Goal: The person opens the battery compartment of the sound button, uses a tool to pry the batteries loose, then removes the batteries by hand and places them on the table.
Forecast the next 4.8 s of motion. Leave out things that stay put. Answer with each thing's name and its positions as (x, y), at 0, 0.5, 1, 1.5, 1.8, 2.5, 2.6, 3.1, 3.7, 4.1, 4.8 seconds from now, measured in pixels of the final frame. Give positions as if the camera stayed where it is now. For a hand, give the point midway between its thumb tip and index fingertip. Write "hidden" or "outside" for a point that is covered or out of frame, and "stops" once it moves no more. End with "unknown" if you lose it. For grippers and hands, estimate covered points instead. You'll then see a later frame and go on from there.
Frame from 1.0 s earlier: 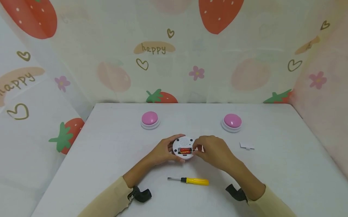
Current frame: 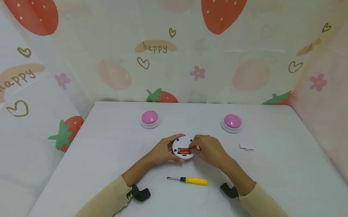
red battery: (185, 149) (185, 150) (185, 149) (186, 149) (187, 148) (206, 141) (208, 140) (219, 136) (225, 135) (225, 138) (226, 139)
right hand: (187, 147) (187, 148) (187, 147) (188, 147) (189, 145) (206, 140) (209, 139) (219, 135) (224, 134) (224, 136) (226, 137)

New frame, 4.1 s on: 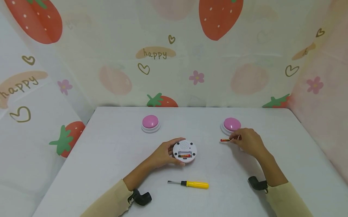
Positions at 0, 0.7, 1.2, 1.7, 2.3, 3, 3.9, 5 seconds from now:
right hand: (224, 139) (226, 140) (226, 142) (225, 140) (212, 140) (193, 149) (186, 155) (186, 154)

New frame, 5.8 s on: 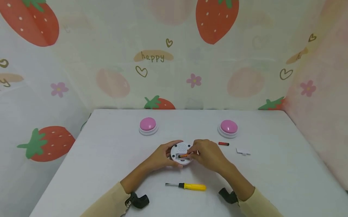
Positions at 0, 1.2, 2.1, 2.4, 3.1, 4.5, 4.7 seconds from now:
red battery: (184, 156) (198, 154) (213, 154) (216, 154) (224, 150) stops
right hand: (185, 153) (198, 151) (212, 152) (216, 152) (221, 148) (220, 146) (211, 148)

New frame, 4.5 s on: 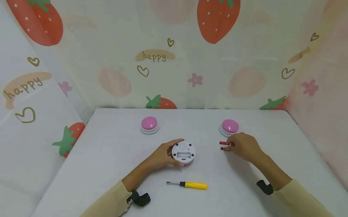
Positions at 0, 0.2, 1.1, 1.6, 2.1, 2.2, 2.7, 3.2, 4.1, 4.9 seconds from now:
pink and white sound button: (183, 153) (184, 152) (184, 152) (184, 149) (188, 134) (188, 130) (190, 121) stops
left hand: (181, 149) (181, 149) (181, 149) (180, 145) (183, 132) (184, 129) (184, 121) (186, 120) (184, 119) (166, 110)
right hand: (221, 146) (212, 147) (189, 151) (188, 148) (191, 134) (192, 131) (192, 123) (192, 124) (193, 122) (188, 118)

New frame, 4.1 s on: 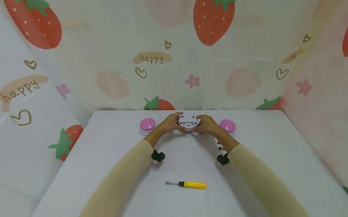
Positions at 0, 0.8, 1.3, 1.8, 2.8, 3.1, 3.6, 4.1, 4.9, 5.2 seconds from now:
pink and white sound button: (147, 126) (147, 126) (147, 126) (147, 126) (147, 127) (149, 126) (160, 132) (167, 141) (175, 145) (180, 144)
left hand: (182, 120) (164, 111) (146, 114) (144, 122) (146, 125) (148, 125) (156, 131) (163, 138) (170, 136) (173, 135)
right hand: (191, 123) (186, 118) (164, 124) (156, 127) (154, 129) (157, 128) (168, 132) (175, 136) (180, 139) (185, 138)

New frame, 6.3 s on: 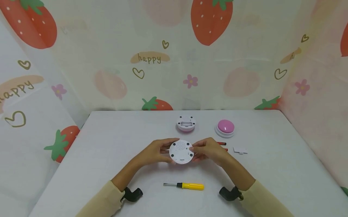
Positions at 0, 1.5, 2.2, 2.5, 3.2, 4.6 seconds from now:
pink and white sound button: (181, 152) (179, 158) (178, 158) stops
right hand: (186, 146) (179, 153) (178, 162) (182, 163) (179, 162) (181, 159)

